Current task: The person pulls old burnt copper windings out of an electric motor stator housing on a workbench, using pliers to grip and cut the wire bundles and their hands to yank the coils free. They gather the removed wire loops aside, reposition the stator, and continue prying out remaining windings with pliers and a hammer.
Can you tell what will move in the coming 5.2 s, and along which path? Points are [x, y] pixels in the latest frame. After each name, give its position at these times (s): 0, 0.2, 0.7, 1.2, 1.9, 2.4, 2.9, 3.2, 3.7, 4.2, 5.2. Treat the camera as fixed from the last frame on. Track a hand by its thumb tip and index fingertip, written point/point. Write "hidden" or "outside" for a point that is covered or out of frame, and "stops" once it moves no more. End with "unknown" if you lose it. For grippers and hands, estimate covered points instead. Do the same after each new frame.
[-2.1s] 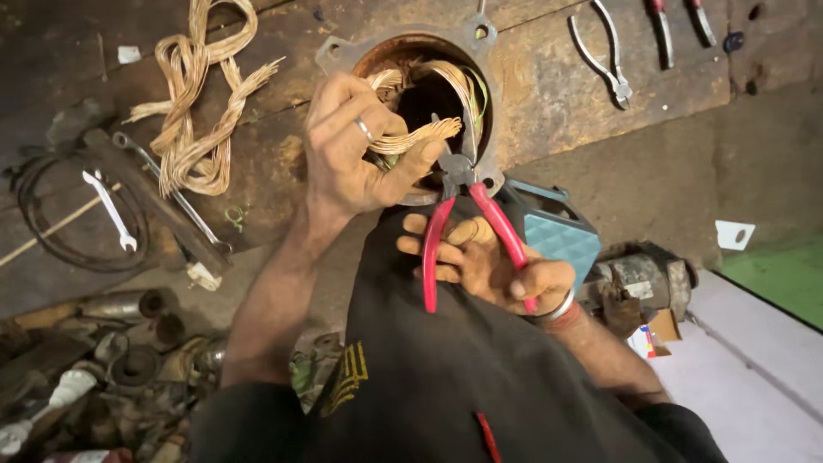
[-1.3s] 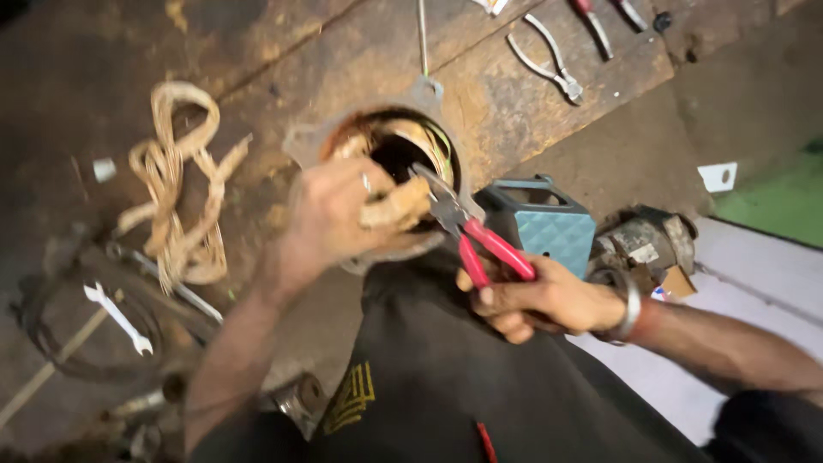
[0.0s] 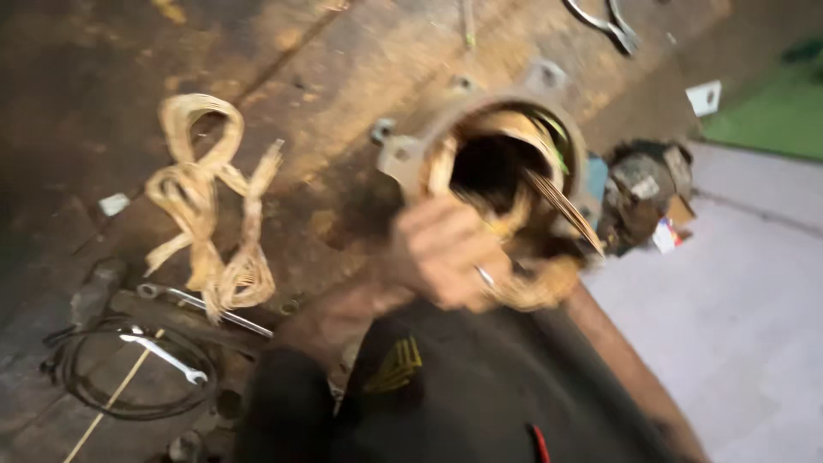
red-handled cutting pliers: [552, 241] [551, 244] [529, 252] [562, 264] [557, 242] [535, 232] [595, 229] [588, 270] [588, 242] [606, 202] [587, 297]
metal motor stator housing: [495, 167] [499, 173] [497, 178] [497, 178] [497, 178] [497, 178] [497, 178] [499, 186] [503, 187] [514, 184] [496, 201]
copper winding bundle: [527, 283] [512, 257] [500, 219] [506, 217] [508, 220] [527, 299] [482, 197] [507, 211] [541, 188] [541, 150] [525, 178]
left hand: [478, 276]/[481, 263] [490, 257]/[474, 245] [501, 238]/[458, 222] [496, 239]/[458, 216] [499, 239]/[460, 219] [498, 276]/[471, 250] [493, 254]/[460, 192] [475, 230]/[530, 141] [514, 210]/[550, 116] [524, 181]/[540, 107] [481, 231]/[460, 180]
right hand: [505, 248]/[516, 229] [537, 252]/[549, 241] [564, 348]/[517, 315] [609, 344]/[574, 324] [586, 310]/[552, 277] [515, 241]/[512, 233] [620, 307]/[595, 241] [651, 358]/[586, 320] [607, 328]/[567, 265] [609, 299]/[579, 211] [587, 364]/[579, 292]

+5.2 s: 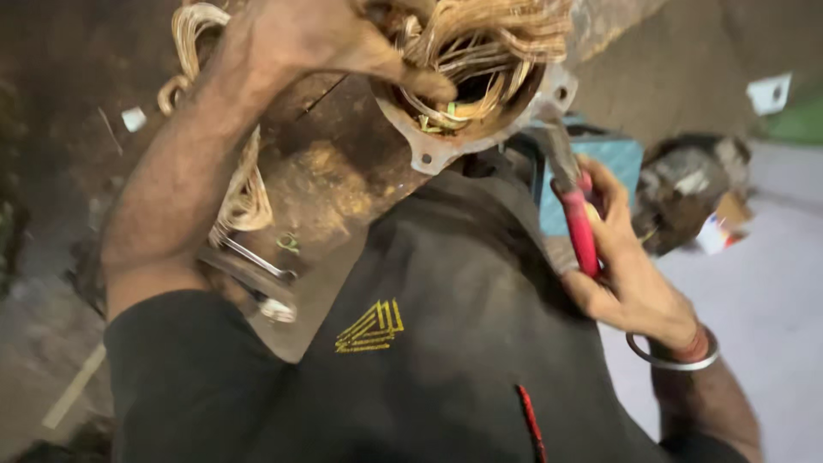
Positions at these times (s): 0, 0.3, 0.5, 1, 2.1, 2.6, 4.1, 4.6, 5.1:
red-handled cutting pliers: [571, 195] [534, 153] [498, 154] [463, 169] [510, 155] [486, 175] [505, 135] [567, 2] [569, 8]
metal motor stator housing: [463, 71] [458, 88] [453, 92] [445, 84] [460, 78] [444, 85] [444, 58] stops
copper winding bundle: [489, 32] [487, 47] [501, 62] [503, 72] [575, 57] [578, 49] hidden outside [461, 44]
left hand: [440, 93]/[423, 45] [446, 99]/[443, 66] [461, 111]/[458, 77] [459, 105]/[489, 59] [482, 84]/[471, 44] [498, 88]/[526, 56] unknown
right hand: [571, 278]/[560, 186] [526, 248]/[535, 153] [495, 240]/[506, 159] [464, 261]/[472, 235] [514, 229]/[508, 161] [488, 263]/[488, 247] [501, 199]/[504, 144] [559, 45]/[571, 6] [699, 91]/outside

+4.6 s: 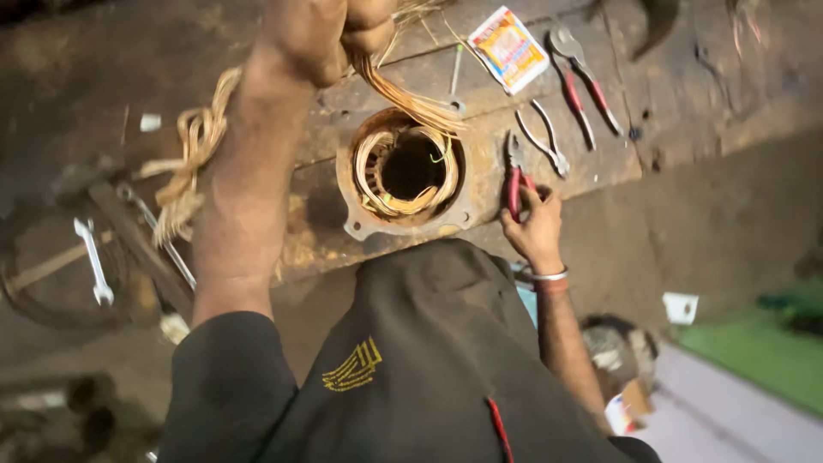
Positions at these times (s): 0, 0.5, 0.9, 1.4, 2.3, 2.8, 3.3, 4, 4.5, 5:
copper winding bundle: [392, 84] [380, 158] [337, 333] [311, 433] [279, 329] [313, 297] [260, 370] [288, 361] [280, 314] [240, 317]
left hand: outside/[380, 21] [355, 227]/[371, 228] [276, 403]/[274, 425] [151, 431]/[192, 418] [216, 358]/[228, 333] [292, 335]/[265, 303] [282, 378]/[291, 332] [306, 383]/[334, 363] [223, 316]/[296, 277] [209, 335]/[246, 278]
right hand: [506, 203]/[520, 180] [544, 253]/[448, 122] [417, 306]/[395, 289] [359, 347]/[367, 334] [298, 279]/[328, 290] [298, 259]/[338, 273] [218, 310]/[262, 305] [260, 345]/[285, 330] [215, 266]/[218, 256] [266, 369]/[259, 358]

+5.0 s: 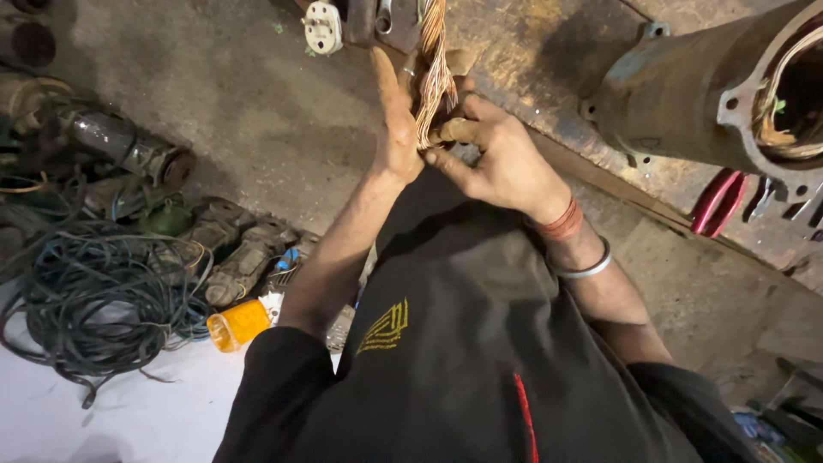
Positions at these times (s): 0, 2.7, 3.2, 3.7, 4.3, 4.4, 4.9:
copper winding bundle: [433, 77] hidden hidden hidden outside outside outside
single thin copper wire strand: hidden [583, 98] [582, 82] [577, 67] outside stops
right hand: [433, 154]/[436, 136] [553, 147]/[563, 155] [544, 143]/[553, 147] [530, 105]/[537, 110] outside outside outside

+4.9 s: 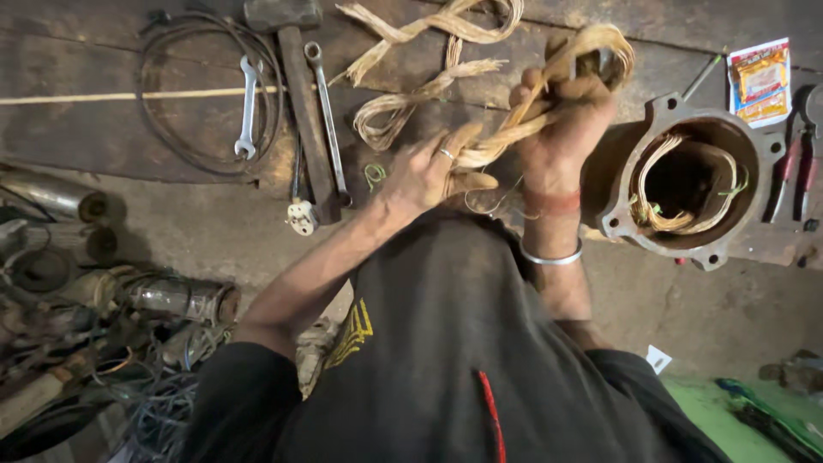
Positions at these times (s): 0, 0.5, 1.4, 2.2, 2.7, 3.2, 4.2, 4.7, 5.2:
copper winding bundle: [547, 103] [601, 153] [464, 3] [460, 22] [447, 14] [445, 40] [296, 50] [439, 99] [498, 164]
ribbon-shaped copper wire loop: [431, 23] [431, 23] [444, 14] [445, 27] [440, 19] [445, 40] [296, 50] [439, 99] [498, 165]
twisted copper wire loop: [405, 105] [405, 105] [405, 105] [412, 98] [520, 73] [492, 88] [287, 15] [489, 72] [571, 163]
single thin copper wire strand: [489, 206] [489, 206] [489, 206] [489, 206] [489, 206] [489, 206] [489, 206] [458, 9] [492, 40]
left hand: [488, 178]/[472, 128] [480, 201]/[446, 238] [432, 42]/outside [408, 41]/[428, 24] [465, 28]/outside [439, 1]/[477, 3] [368, 53]/[345, 54] [468, 151]/[466, 97] [476, 191]/[485, 115]
right hand: [568, 83]/[565, 46] [639, 128]/[638, 118] unknown

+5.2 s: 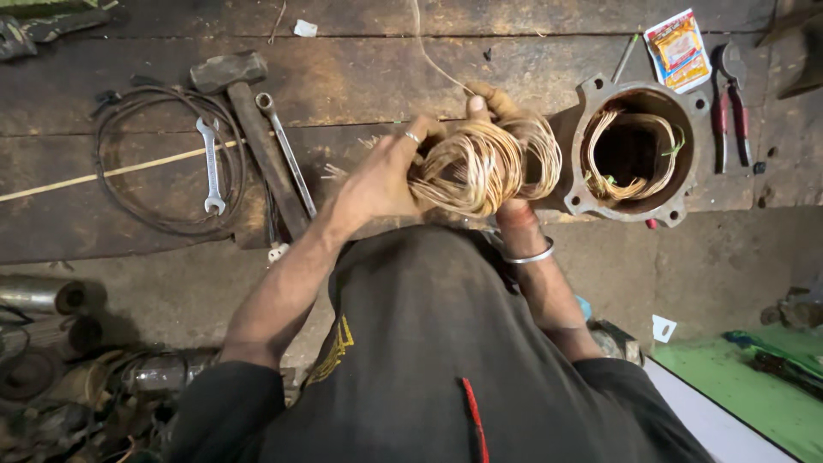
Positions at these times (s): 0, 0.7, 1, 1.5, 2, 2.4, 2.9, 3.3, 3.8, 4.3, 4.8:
copper winding bundle: [463, 170] [441, 137] [434, 106] [474, 138] [470, 155] [471, 144] [532, 196] [399, 124] [382, 113] [435, 102] [421, 103]
ribbon-shaped copper wire loop: [463, 170] [441, 137] [434, 106] [474, 138] [469, 155] [470, 145] [532, 196] [398, 124] [382, 113] [434, 102] [421, 103]
twisted copper wire loop: [530, 154] [500, 115] [490, 74] [541, 110] [524, 111] [523, 99] [596, 185] [452, 96] [426, 104] [495, 92] [477, 86]
single thin copper wire strand: [431, 58] [419, 90] [427, 107] [447, 145] [477, 206] [472, 175] [437, 215] [318, 172] [423, 165] [471, 183] [412, 157]
left hand: [448, 198]/[441, 127] [437, 189]/[434, 136] [428, 153]/[425, 135] [441, 179]/[449, 155] [465, 218]/[455, 175] [459, 188]/[458, 166] [476, 228]/[475, 177] [411, 173]/[409, 144] [417, 138]/[411, 132] [427, 144]/[432, 118] [421, 146]/[399, 103]
right hand: [457, 136]/[459, 111] [452, 151]/[446, 120] [445, 174]/[445, 154] [492, 184]/[503, 177] [530, 218]/[494, 197] [522, 167]/[527, 154] [467, 172]/[459, 143] [465, 152]/[478, 133] [430, 196]/[452, 207] [392, 181]/[387, 165] [421, 173]/[443, 155]

